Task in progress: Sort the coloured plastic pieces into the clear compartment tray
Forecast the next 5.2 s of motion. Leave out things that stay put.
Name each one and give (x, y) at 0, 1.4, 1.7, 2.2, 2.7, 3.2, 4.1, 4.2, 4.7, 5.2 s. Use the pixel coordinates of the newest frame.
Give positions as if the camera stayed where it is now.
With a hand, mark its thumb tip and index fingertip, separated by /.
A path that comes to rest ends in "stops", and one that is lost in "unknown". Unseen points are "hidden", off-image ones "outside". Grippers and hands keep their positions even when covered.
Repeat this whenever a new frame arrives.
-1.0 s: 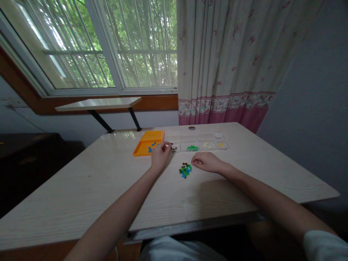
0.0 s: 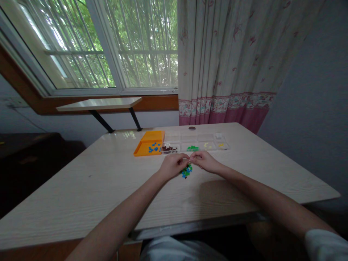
small cream plastic piece: hidden (189, 158) (189, 159) (201, 147) (201, 147) (202, 148) (207, 140) (207, 140) (206, 144) hidden
left hand: (188, 161)/(188, 160) (189, 160)/(188, 161) (190, 160)/(188, 161) (183, 162)/(185, 163) (183, 164)/(187, 164) (182, 163)/(186, 163) stops
right hand: (189, 159)/(190, 162) (192, 160)/(191, 159) (193, 160)/(191, 159) (203, 146)/(201, 146) (203, 147)/(201, 147) (203, 147)/(202, 146) (208, 142)/(207, 141) (210, 141)/(208, 140) (209, 144)/(206, 144) (195, 166)/(189, 166)

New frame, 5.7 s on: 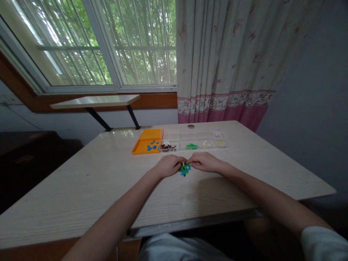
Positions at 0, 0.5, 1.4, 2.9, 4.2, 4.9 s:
small green plastic piece: hidden hidden (188, 157) (199, 144) hidden hidden
left hand: (180, 164)/(187, 162) (180, 164)/(187, 162) (188, 159)/(187, 161) (181, 173)/(181, 171) (188, 156)/(186, 159) (188, 158)/(186, 157)
right hand: (193, 165)/(187, 164) (194, 164)/(189, 163) (191, 159)/(189, 157) (201, 146)/(200, 143) (190, 158)/(188, 157) (189, 158)/(189, 157)

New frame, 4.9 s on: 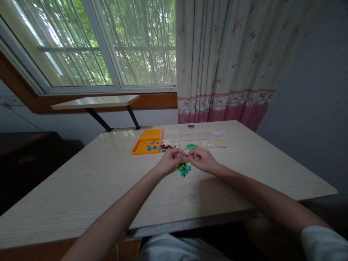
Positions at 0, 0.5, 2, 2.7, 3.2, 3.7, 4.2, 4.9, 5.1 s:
small dark brown plastic piece: (186, 155) (180, 148) (164, 144) hidden hidden hidden hidden hidden hidden
small green plastic piece: hidden hidden hidden (187, 158) (187, 158) (186, 158) (190, 154) (196, 146) (196, 146)
left hand: (188, 158)/(186, 157) (180, 150)/(180, 148) (165, 144)/(164, 142) (186, 161)/(186, 161) (186, 161)/(187, 162) (186, 161)/(186, 161) (184, 165)/(185, 165) (183, 175)/(188, 173) (182, 174)/(187, 171)
right hand: (188, 158)/(188, 157) (193, 160)/(192, 160) (192, 161)/(191, 162) (189, 160)/(188, 159) (189, 160)/(189, 159) (189, 160)/(188, 159) (192, 156)/(191, 155) (198, 148)/(197, 148) (200, 147)/(198, 147)

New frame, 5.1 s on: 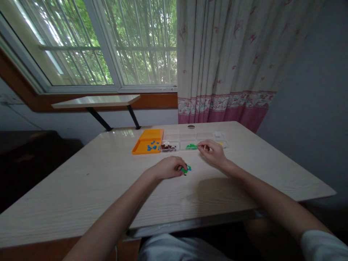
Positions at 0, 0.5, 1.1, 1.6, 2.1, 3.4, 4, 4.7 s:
bright green plastic piece: hidden hidden hidden (185, 159) (186, 159) (201, 141) (196, 140) hidden
left hand: (182, 174)/(187, 171) (181, 173)/(185, 173) (185, 166)/(187, 167) (186, 161)/(186, 160) (186, 161)/(186, 158) (182, 176)/(185, 176) (184, 171)/(186, 171) (182, 163)/(184, 163)
right hand: (200, 148)/(198, 147) (200, 147)/(198, 146) (197, 149)/(193, 147) (188, 162)/(187, 160) (189, 161)/(187, 159) (203, 144)/(202, 141) (199, 142)/(198, 139) (189, 163)/(187, 161)

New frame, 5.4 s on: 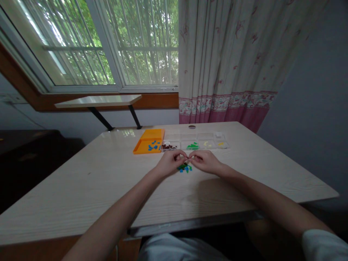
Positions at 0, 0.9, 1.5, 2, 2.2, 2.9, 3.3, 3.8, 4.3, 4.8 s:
small dark brown plastic piece: (188, 158) (178, 143) (166, 144) hidden hidden hidden hidden hidden hidden hidden
small cream plastic piece: hidden hidden hidden hidden hidden (188, 159) (191, 152) (200, 146) (202, 146) (207, 140)
left hand: (186, 159)/(186, 159) (177, 146)/(176, 144) (166, 144)/(166, 144) (186, 160)/(184, 158) (187, 162)/(186, 160) (187, 161)/(186, 160) (181, 159)/(181, 160) (175, 169)/(175, 169) stops
right hand: (191, 160)/(190, 160) (194, 163)/(191, 163) (194, 162)/(192, 162) (191, 159)/(190, 161) (190, 159)/(190, 161) (190, 161)/(189, 159) (194, 154)/(193, 153) (203, 146)/(200, 146) (204, 145)/(202, 144) (210, 141)/(208, 140)

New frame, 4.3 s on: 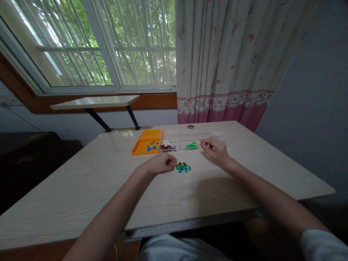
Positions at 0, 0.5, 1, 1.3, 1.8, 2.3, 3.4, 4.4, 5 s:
small cream plastic piece: (200, 146) (205, 139) (205, 142) hidden hidden hidden hidden hidden hidden
small green plastic piece: hidden hidden hidden hidden hidden (185, 163) (198, 144) (195, 143) (194, 144)
small white plastic piece: hidden hidden hidden hidden hidden hidden (178, 168) (181, 164) (185, 153)
left hand: (172, 168)/(175, 169) (172, 168)/(175, 168) (175, 168)/(176, 171) (176, 171)/(180, 168) (178, 166)/(181, 168) (182, 165)/(183, 166) (180, 173)/(182, 171) (177, 168)/(179, 168) (184, 156)/(184, 156)
right hand: (202, 145)/(200, 144) (208, 141)/(206, 140) (209, 141)/(206, 141) (201, 148)/(199, 149) (190, 165)/(187, 165) (188, 165)/(187, 164) (201, 146)/(199, 145) (200, 145)/(198, 143) (190, 156)/(187, 155)

